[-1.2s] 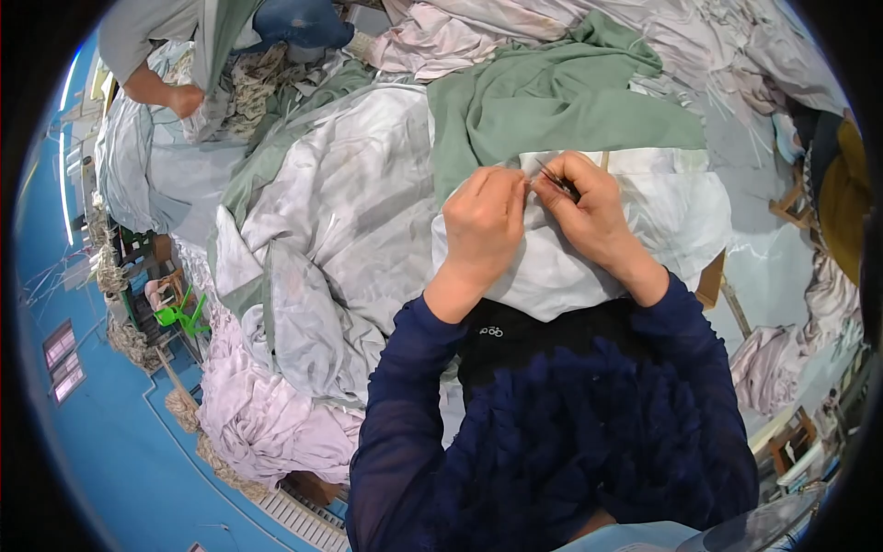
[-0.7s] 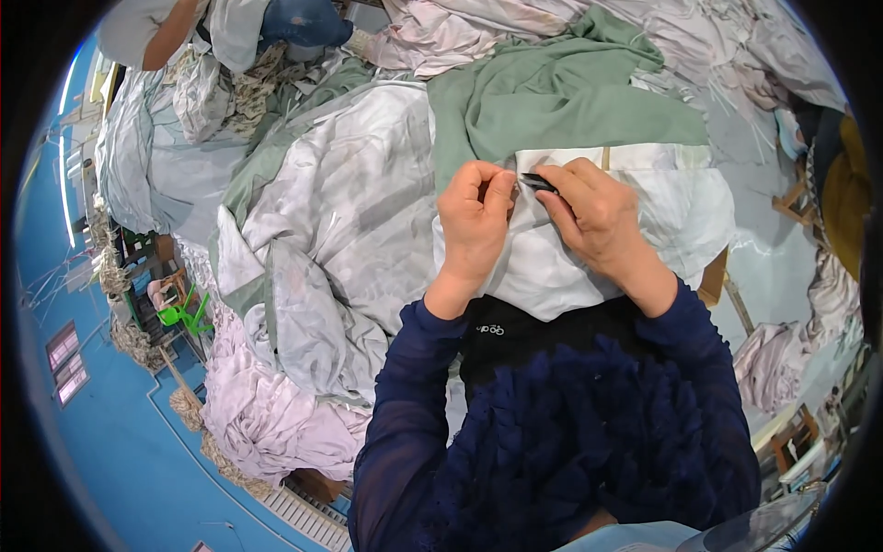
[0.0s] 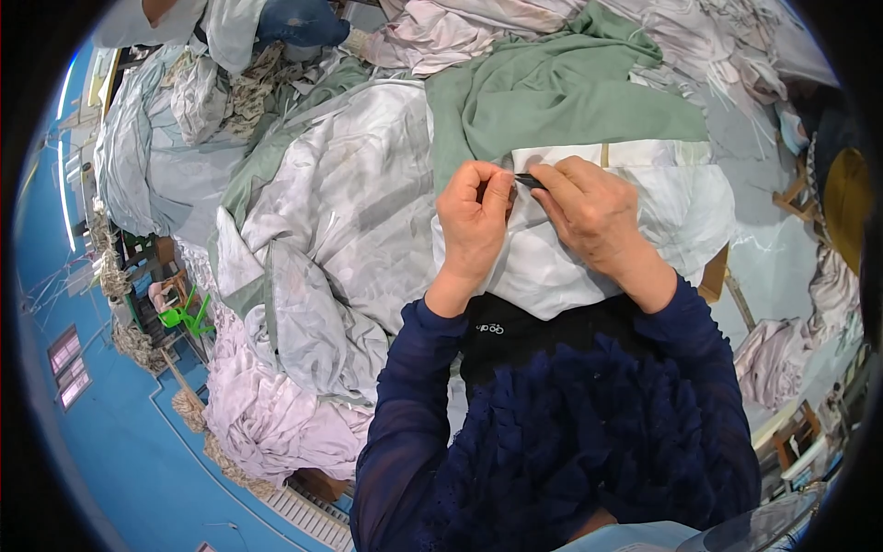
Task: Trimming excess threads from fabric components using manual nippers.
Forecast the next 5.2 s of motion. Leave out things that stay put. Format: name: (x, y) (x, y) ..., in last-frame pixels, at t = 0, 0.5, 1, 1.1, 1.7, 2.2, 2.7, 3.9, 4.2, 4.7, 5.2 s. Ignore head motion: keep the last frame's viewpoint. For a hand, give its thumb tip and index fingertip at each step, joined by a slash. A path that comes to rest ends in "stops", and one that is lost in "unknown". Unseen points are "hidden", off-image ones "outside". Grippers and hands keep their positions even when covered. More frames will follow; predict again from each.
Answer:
black thread nippers: (531, 181) (530, 181) (606, 165) (631, 160) (567, 181) (519, 188) (508, 188) (503, 187) (507, 185) (522, 181) (516, 182)
white and grey patterned fabric with green panel: (533, 210) (530, 211) (523, 201) (525, 199) (530, 206) (515, 209) stops
left hand: (505, 172)/(502, 184) (507, 175)/(502, 187) (407, 200)/(415, 211) (383, 213)/(392, 223) (510, 182)/(505, 176) (485, 180)/(487, 189) (483, 177)/(485, 188) (484, 180)/(484, 189) (464, 183)/(469, 189) (481, 198)/(483, 183) (479, 197)/(476, 196)
right hand: (544, 194)/(539, 170) (544, 195)/(538, 170) (598, 173)/(597, 146) (621, 165)/(623, 140) (560, 193)/(558, 167) (531, 200)/(520, 175) (523, 203)/(514, 182) (527, 197)/(516, 185) (529, 197)/(518, 182) (530, 194)/(522, 167) (524, 194)/(514, 169)

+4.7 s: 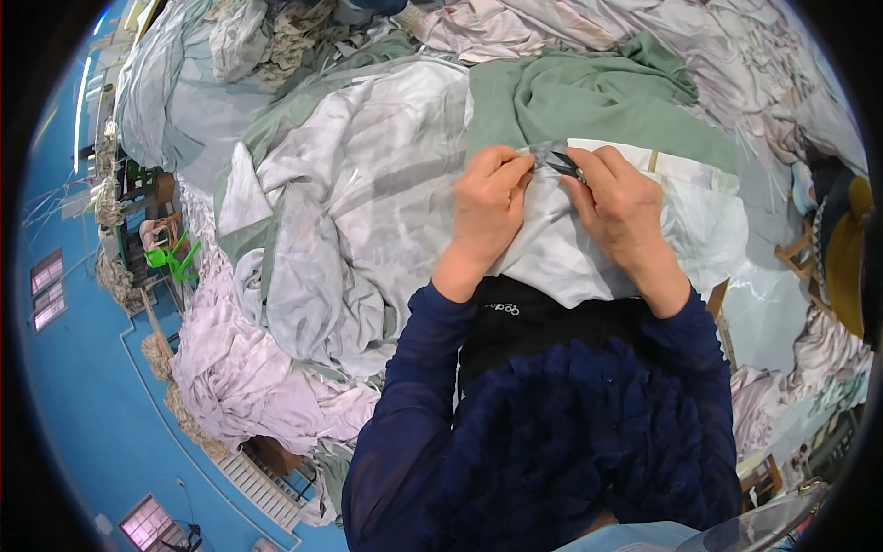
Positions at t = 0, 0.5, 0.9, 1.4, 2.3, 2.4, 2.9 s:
black thread nippers: (570, 167) (565, 165) (554, 166) (547, 166) (620, 150) (656, 160) (734, 194)
white and grey patterned fabric with green panel: (546, 193) (547, 193) (542, 195) (543, 196) (557, 187) (565, 185) (602, 194)
left hand: (522, 177)/(528, 162) (519, 176)/(519, 173) (520, 176)/(516, 168) (516, 175)/(517, 169) (536, 168)/(521, 146) (537, 166)/(526, 144) (525, 177)/(517, 177)
right hand: (573, 181)/(574, 153) (568, 180)/(567, 152) (562, 181)/(558, 153) (555, 182)/(551, 157) (606, 156)/(615, 132) (642, 156)/(648, 140) (724, 191)/(725, 178)

